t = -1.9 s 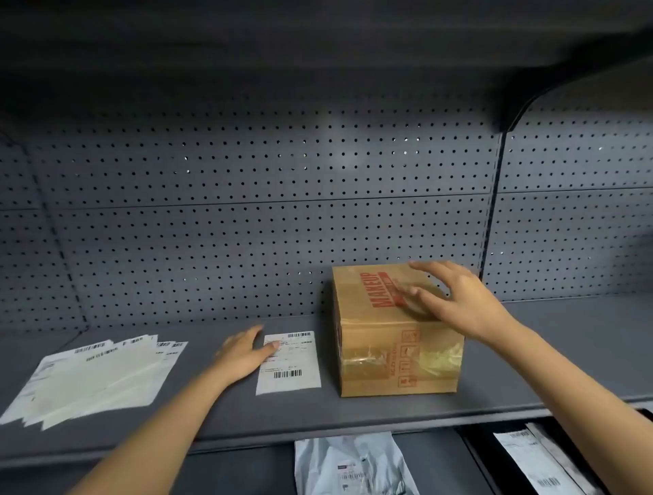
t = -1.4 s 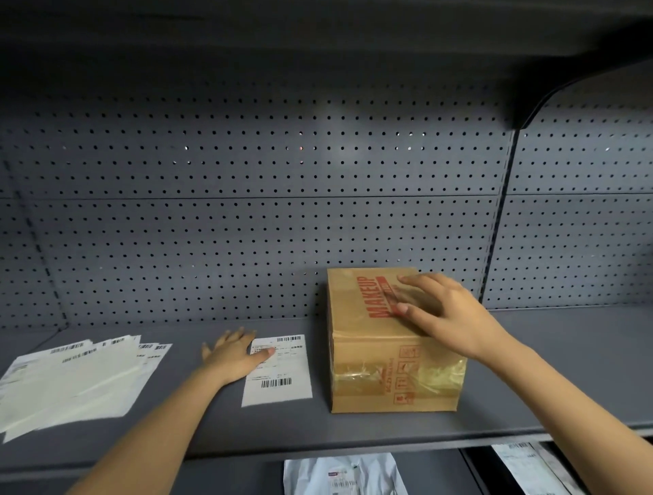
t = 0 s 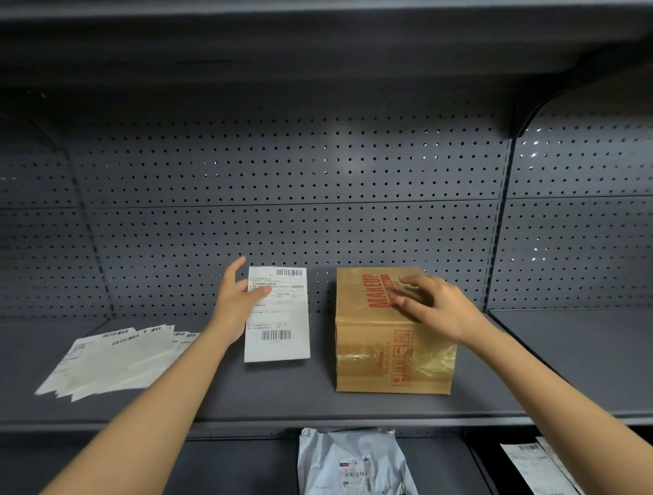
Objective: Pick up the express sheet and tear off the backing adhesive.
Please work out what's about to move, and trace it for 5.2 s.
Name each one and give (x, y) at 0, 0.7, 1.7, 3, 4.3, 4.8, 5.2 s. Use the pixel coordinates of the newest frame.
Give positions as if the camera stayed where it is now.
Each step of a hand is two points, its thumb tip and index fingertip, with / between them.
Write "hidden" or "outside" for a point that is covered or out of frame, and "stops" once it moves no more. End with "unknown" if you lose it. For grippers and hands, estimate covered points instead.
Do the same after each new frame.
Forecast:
white printed shipping label: (278, 314) (368, 255) (415, 283) (400, 284) (410, 230) (424, 226) (430, 230)
white label backing paper: hidden hidden hidden hidden (420, 237) (369, 237) (341, 248)
left hand: (270, 289)/(248, 258) (359, 223)/(328, 183) (352, 234)/(365, 238) (362, 229)/(375, 231) (355, 229)/(364, 232) (305, 240)/(314, 233) (271, 247)/(278, 233)
right hand: (395, 297)/(397, 279) (392, 238)/(387, 240) (423, 259)/(423, 262) (400, 241)/(411, 219) (440, 213)/(433, 224) (472, 222)/(463, 228) (492, 223)/(481, 224)

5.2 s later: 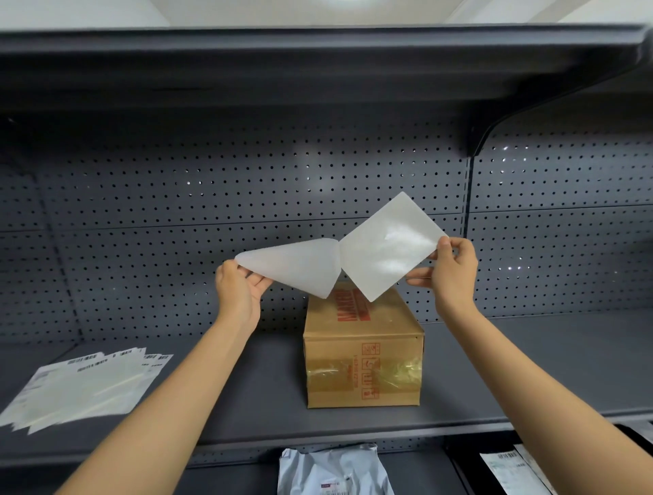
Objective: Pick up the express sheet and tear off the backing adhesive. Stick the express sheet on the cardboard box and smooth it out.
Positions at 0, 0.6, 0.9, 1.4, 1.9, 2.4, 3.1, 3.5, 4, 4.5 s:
white printed shipping label: (392, 245) (396, 252) (387, 259) (385, 262) (367, 260) (378, 244) (351, 264) (354, 262) (353, 253) (356, 284)
white label backing paper: (296, 265) (231, 298) (246, 342) (252, 357) (266, 332) stops
left hand: (239, 266)/(246, 251) (197, 297)/(217, 291) (222, 328)/(236, 328) (225, 344)/(233, 345) (291, 259)/(298, 250) (373, 268)/(371, 248) (325, 261)/(335, 253) (328, 261)/(332, 253) (330, 252)/(337, 253) (330, 281)/(333, 284)
right hand: (447, 237)/(437, 238) (453, 236)/(444, 237) (443, 238)/(434, 240) (438, 240)/(428, 242) (419, 238)/(410, 241) (401, 228)/(390, 240) (381, 252)/(380, 256) (379, 251)/(384, 256) (376, 245)/(381, 246) (380, 278)/(384, 280)

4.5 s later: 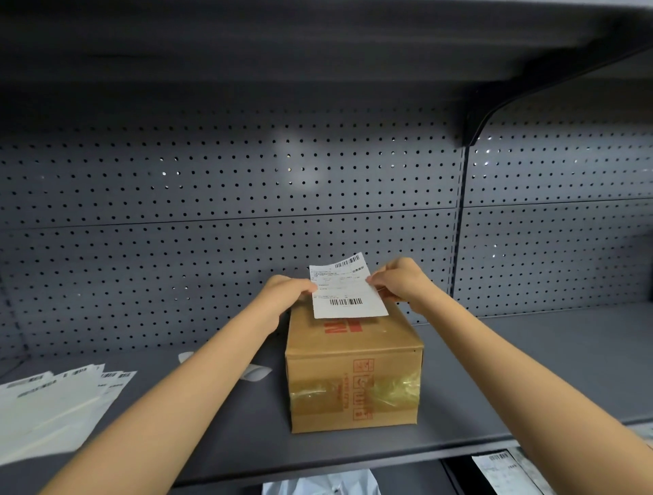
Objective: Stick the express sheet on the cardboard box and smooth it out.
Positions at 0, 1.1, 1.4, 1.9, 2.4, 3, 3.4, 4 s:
white printed shipping label: (345, 289) (344, 308) stops
left hand: (316, 287)/(319, 290) (318, 306)/(307, 314) (317, 306)/(307, 313) (318, 288)/(327, 278) (299, 303)/(318, 298) (296, 294)/(316, 298) (303, 294)/(321, 297) (304, 290)/(321, 293)
right hand: (371, 282)/(376, 284) (370, 298)/(381, 299) (373, 299)/(376, 297) (364, 287)/(358, 281) (368, 301)/(362, 299) (368, 293)/(358, 297) (366, 293)/(359, 300) (368, 288)/(355, 290)

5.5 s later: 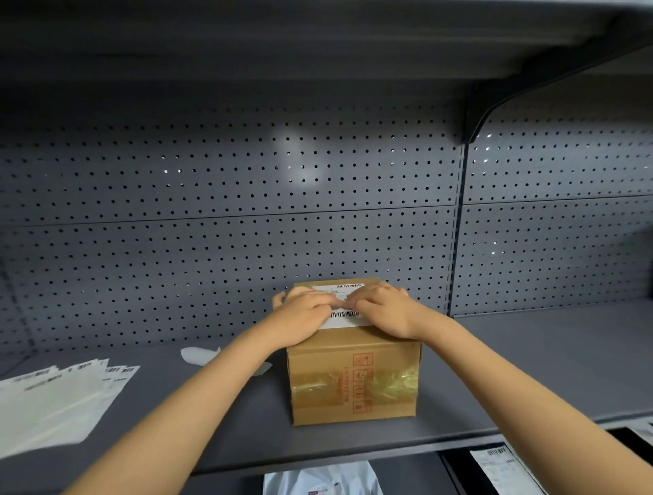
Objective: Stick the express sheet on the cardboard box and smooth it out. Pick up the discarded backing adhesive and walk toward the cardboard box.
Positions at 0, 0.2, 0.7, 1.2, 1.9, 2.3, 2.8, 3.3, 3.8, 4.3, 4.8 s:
white label backing paper: (212, 358) (212, 358) (212, 358) (212, 358) (212, 358) (212, 358) (212, 358) (212, 358) (140, 371) (96, 345) outside
left hand: (322, 305)/(349, 298) (306, 303)/(334, 301) (325, 316)/(350, 310) (321, 323)/(343, 314) (333, 334)/(355, 318) (286, 335)/(306, 316) (178, 365)/(193, 338) (64, 382)/(82, 355) (99, 370)/(119, 347) (55, 374)/(70, 352) outside
right hand: (353, 299)/(348, 312) (367, 299)/(353, 306) (358, 310)/(347, 318) (364, 314)/(350, 315) (361, 326)/(347, 330) (387, 326)/(376, 326) (282, 325)/(268, 311) (171, 361)/(175, 346) (216, 365)/(227, 351) (188, 352)/(188, 358) outside

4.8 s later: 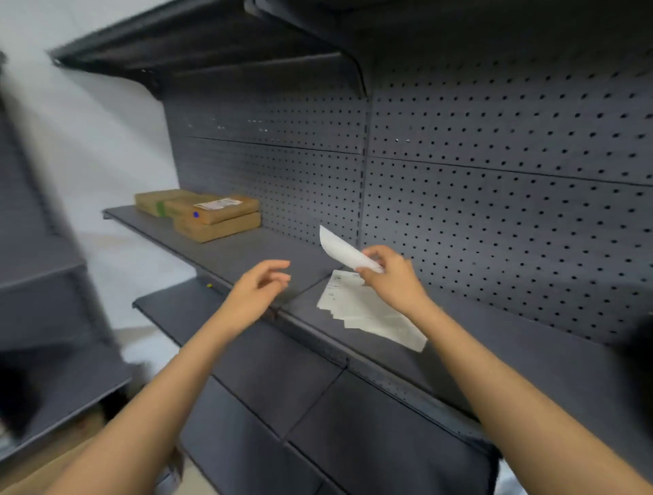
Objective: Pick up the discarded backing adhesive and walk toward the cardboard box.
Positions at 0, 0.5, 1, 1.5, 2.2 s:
white label backing paper: (347, 251) (136, 322) outside outside outside
left hand: (282, 278)/(294, 263) outside outside outside outside
right hand: (357, 267)/(357, 259) (151, 337)/(154, 331) outside outside outside

